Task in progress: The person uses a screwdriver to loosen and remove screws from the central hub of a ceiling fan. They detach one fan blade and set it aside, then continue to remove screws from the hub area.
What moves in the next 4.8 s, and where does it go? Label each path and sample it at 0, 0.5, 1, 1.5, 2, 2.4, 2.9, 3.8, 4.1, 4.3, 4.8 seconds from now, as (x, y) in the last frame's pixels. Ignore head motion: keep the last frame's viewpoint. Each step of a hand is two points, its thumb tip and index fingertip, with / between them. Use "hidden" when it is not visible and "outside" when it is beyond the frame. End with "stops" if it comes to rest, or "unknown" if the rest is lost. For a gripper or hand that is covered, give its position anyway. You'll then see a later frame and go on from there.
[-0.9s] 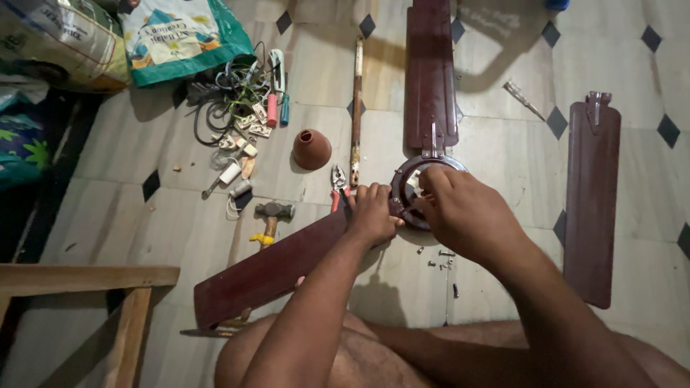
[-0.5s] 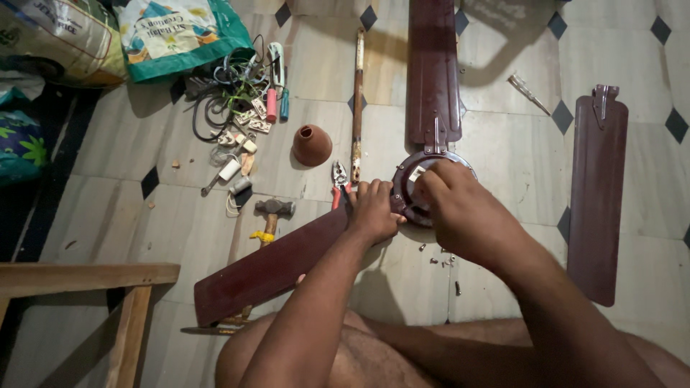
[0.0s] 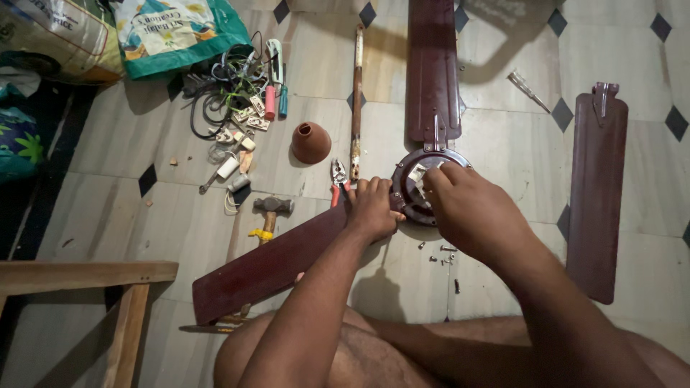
right hand: (431, 197)/(436, 186) (428, 195)/(439, 187) (428, 210)/(420, 193) (423, 200)/(434, 186) (416, 212)/(431, 186) (426, 212)/(423, 190) (423, 202)/(430, 187) (428, 205)/(427, 192) (419, 202)/(442, 194) (424, 196)/(436, 191) (448, 217)/(421, 188)

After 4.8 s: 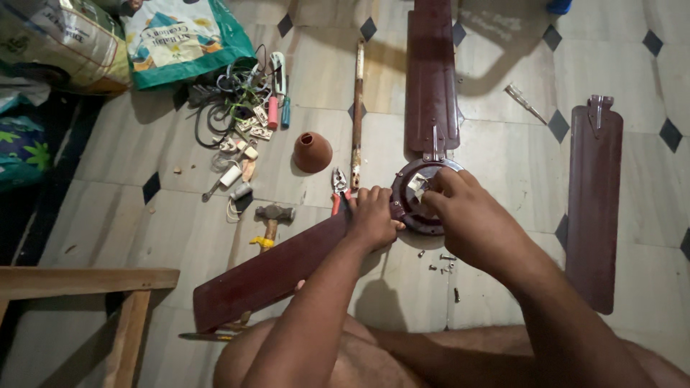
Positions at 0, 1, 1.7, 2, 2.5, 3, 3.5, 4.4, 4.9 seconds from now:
right hand: (449, 226)/(422, 197) (427, 207)/(433, 193) (434, 212)/(440, 201) (446, 217)/(429, 199) (437, 226)/(418, 200) (424, 202)/(440, 193) (420, 208)/(441, 200) (417, 203)/(437, 192) (423, 215)/(424, 196)

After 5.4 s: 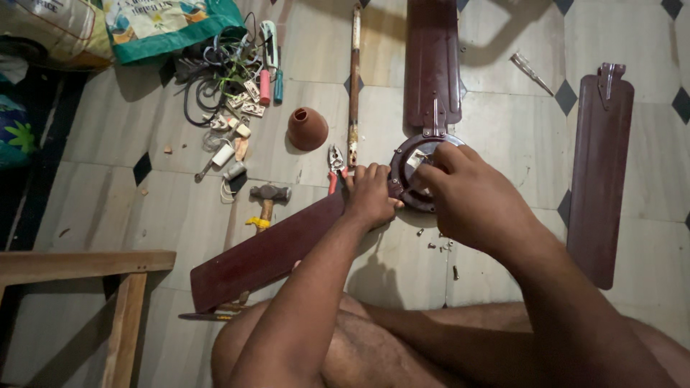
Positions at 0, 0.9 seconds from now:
right hand: (440, 209)/(418, 175) (428, 179)/(441, 175)

